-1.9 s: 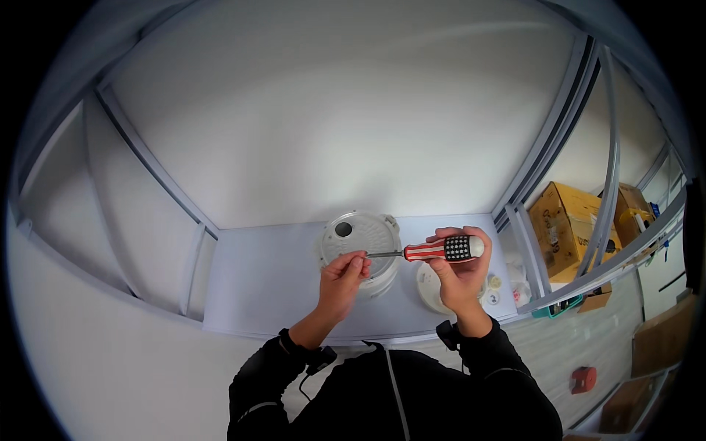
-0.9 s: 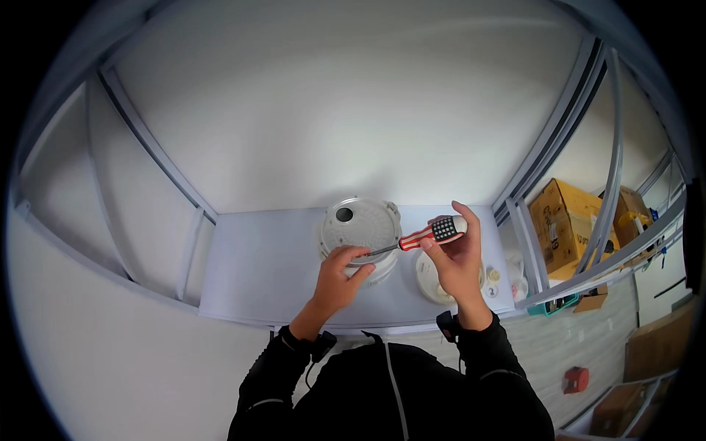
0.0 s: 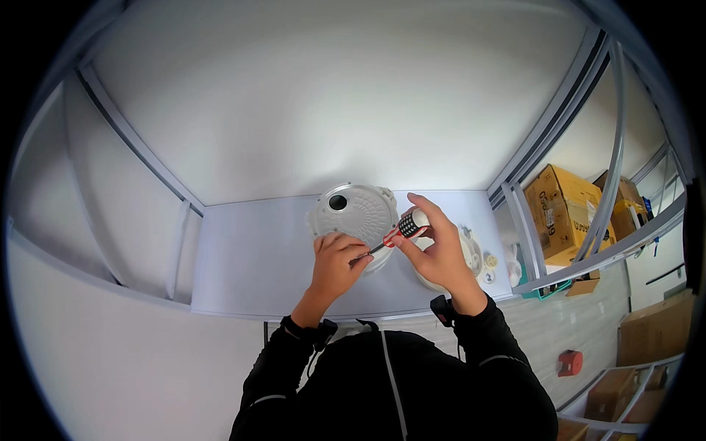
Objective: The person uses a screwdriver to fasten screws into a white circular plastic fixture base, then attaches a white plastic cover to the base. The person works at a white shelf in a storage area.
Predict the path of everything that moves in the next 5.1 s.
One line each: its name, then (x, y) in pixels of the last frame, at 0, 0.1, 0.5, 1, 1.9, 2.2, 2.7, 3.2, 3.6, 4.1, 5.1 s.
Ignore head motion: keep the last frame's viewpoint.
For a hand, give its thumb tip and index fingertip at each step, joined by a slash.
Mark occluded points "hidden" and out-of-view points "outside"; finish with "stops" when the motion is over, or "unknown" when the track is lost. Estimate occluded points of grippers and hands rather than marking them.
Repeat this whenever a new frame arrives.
stars-and-stripes screwdriver: (397, 236) (397, 236) (381, 232) (373, 229) (368, 230) (366, 234) (367, 236) (372, 234) (375, 230) (377, 232) (412, 228)
left hand: (370, 259)/(367, 253) (370, 258)/(367, 253) (369, 258)/(366, 255) (371, 257)/(367, 255) (371, 258)/(368, 254) (371, 258)/(368, 254) (373, 259)/(368, 255) (371, 259)/(368, 254) (372, 259)/(368, 254) (370, 258)/(367, 255) (331, 254)/(328, 239)
right hand: (397, 238)/(407, 196) (396, 240)/(405, 197) (379, 241)/(378, 181) (368, 233)/(371, 184) (368, 230)/(363, 198) (363, 236)/(362, 203) (363, 242)/(368, 209) (370, 240)/(377, 207) (370, 238)/(380, 203) (371, 232)/(375, 193) (402, 233)/(400, 192)

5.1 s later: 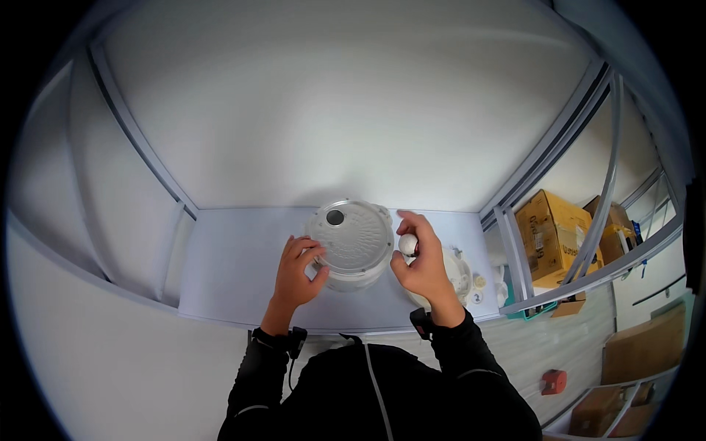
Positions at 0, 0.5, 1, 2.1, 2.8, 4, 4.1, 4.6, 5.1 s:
stars-and-stripes screwdriver: (408, 248) (404, 250) (428, 247) (415, 236) (413, 240) (404, 252) (403, 254) (405, 257) (396, 255)
white round fixture base with metal plate: (353, 241) (357, 243) (367, 243) stops
left hand: (325, 268)/(323, 253) (356, 280)/(342, 274) (360, 264)/(355, 253) (338, 242)/(343, 235) (342, 250)/(342, 241) (359, 282)/(355, 273) (364, 282)/(360, 272) (373, 281)/(367, 274) (376, 279)/(370, 273)
right hand: (398, 253)/(400, 212) (393, 256)/(395, 219) (415, 250)/(430, 210) (420, 244)/(453, 212) (420, 237)/(449, 221) (407, 250)/(422, 222) (406, 251)/(420, 223) (405, 258)/(419, 227) (375, 263)/(394, 216)

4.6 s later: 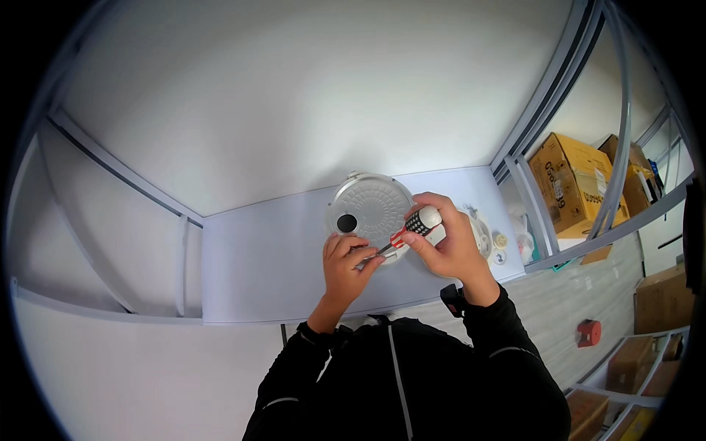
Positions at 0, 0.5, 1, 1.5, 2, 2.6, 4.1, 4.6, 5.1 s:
stars-and-stripes screwdriver: (403, 236) (388, 237) (380, 233) (382, 234) (392, 237) (382, 239) (386, 237) (384, 233) (390, 234)
left hand: (381, 259)/(373, 253) (384, 257)/(376, 251) (384, 258)/(376, 252) (383, 258)/(378, 252) (382, 259)/(377, 252) (382, 259)/(377, 253) (382, 259)/(377, 253) (381, 260)/(375, 252) (361, 251)/(357, 229)
right hand: (403, 237)/(414, 199) (367, 249)/(378, 195) (368, 245)/(377, 193) (374, 247)/(372, 209) (386, 236)/(386, 198) (376, 248)/(375, 204) (381, 244)/(378, 204) (379, 245)/(374, 203) (384, 247)/(384, 202)

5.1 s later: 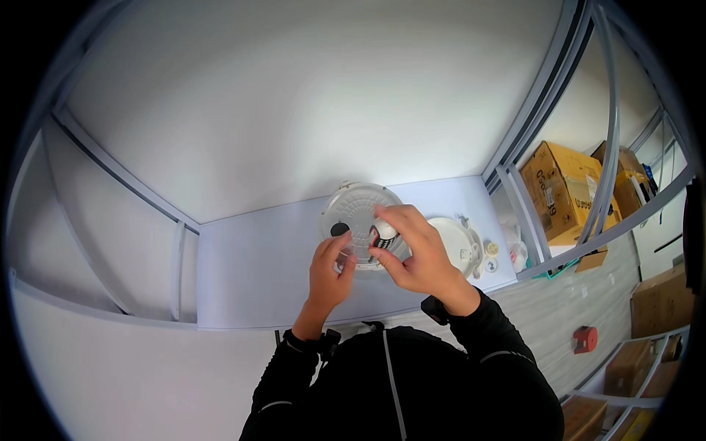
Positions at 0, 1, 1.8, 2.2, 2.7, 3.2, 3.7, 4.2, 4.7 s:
stars-and-stripes screwdriver: (379, 239) (413, 222) (397, 221) (393, 222) (392, 227) (398, 223) (396, 225) (394, 227) (383, 239)
white round fixture base with metal plate: (363, 225) (363, 225) (363, 225) (363, 225) (363, 225) (363, 226) (361, 227) (349, 229) (349, 229)
left hand: (353, 258)/(349, 237) (349, 241)/(348, 237) (353, 250)/(350, 242) (354, 250)/(350, 243) (356, 256)/(353, 245) (351, 265)/(342, 237) (350, 265)/(336, 256) (379, 262)/(364, 260) (367, 268)/(361, 261)
right hand: (373, 252)/(373, 208) (417, 229)/(454, 186) (402, 228)/(433, 182) (402, 228)/(423, 178) (396, 236)/(416, 183) (401, 226)/(425, 176) unknown

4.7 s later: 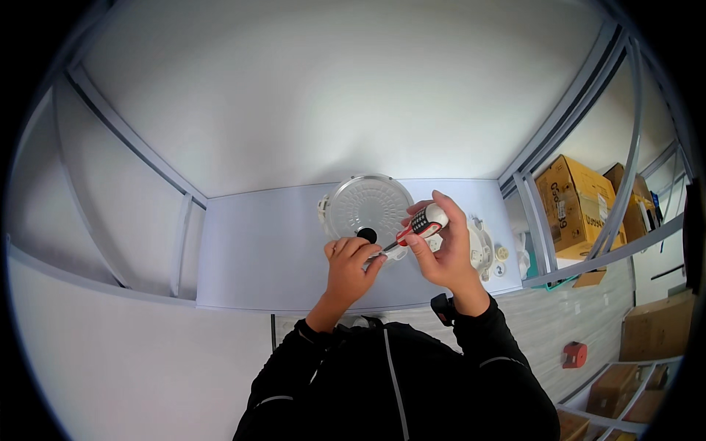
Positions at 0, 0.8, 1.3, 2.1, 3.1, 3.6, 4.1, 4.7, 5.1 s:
stars-and-stripes screwdriver: (411, 232) (405, 231) (396, 231) (392, 237) (394, 236) stops
right hand: (407, 239)/(429, 192) (391, 243)/(411, 200) (389, 248)/(402, 195) (389, 253)/(394, 209) (389, 245)/(398, 200) (384, 249)/(391, 209) (394, 245)/(393, 206) stops

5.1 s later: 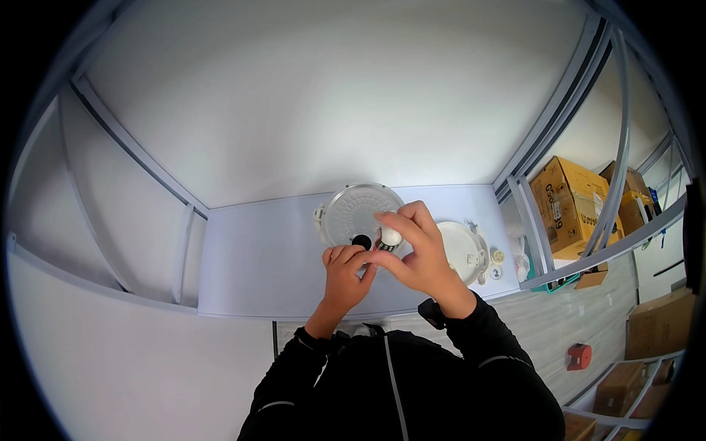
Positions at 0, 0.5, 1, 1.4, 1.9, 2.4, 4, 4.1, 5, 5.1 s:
stars-and-stripes screwdriver: (386, 243) (393, 235) (416, 226) (423, 227) (440, 224) (439, 222) (416, 224) stops
left hand: (375, 265)/(373, 256) (375, 264)/(373, 257) (353, 244)/(345, 229) (349, 237)/(347, 234) (367, 238)/(363, 233) (368, 245)/(366, 237) (360, 250)/(357, 235) (361, 251)/(357, 234) (353, 261)/(341, 250) (362, 262)/(348, 253)
right hand: (381, 249)/(377, 213) (385, 246)/(398, 204) (410, 235)/(437, 198) (416, 236)/(443, 200) (445, 233)/(488, 191) (450, 227)/(488, 186) (430, 225)/(457, 184) (429, 226)/(456, 185) (429, 221)/(461, 184) (422, 227)/(455, 185)

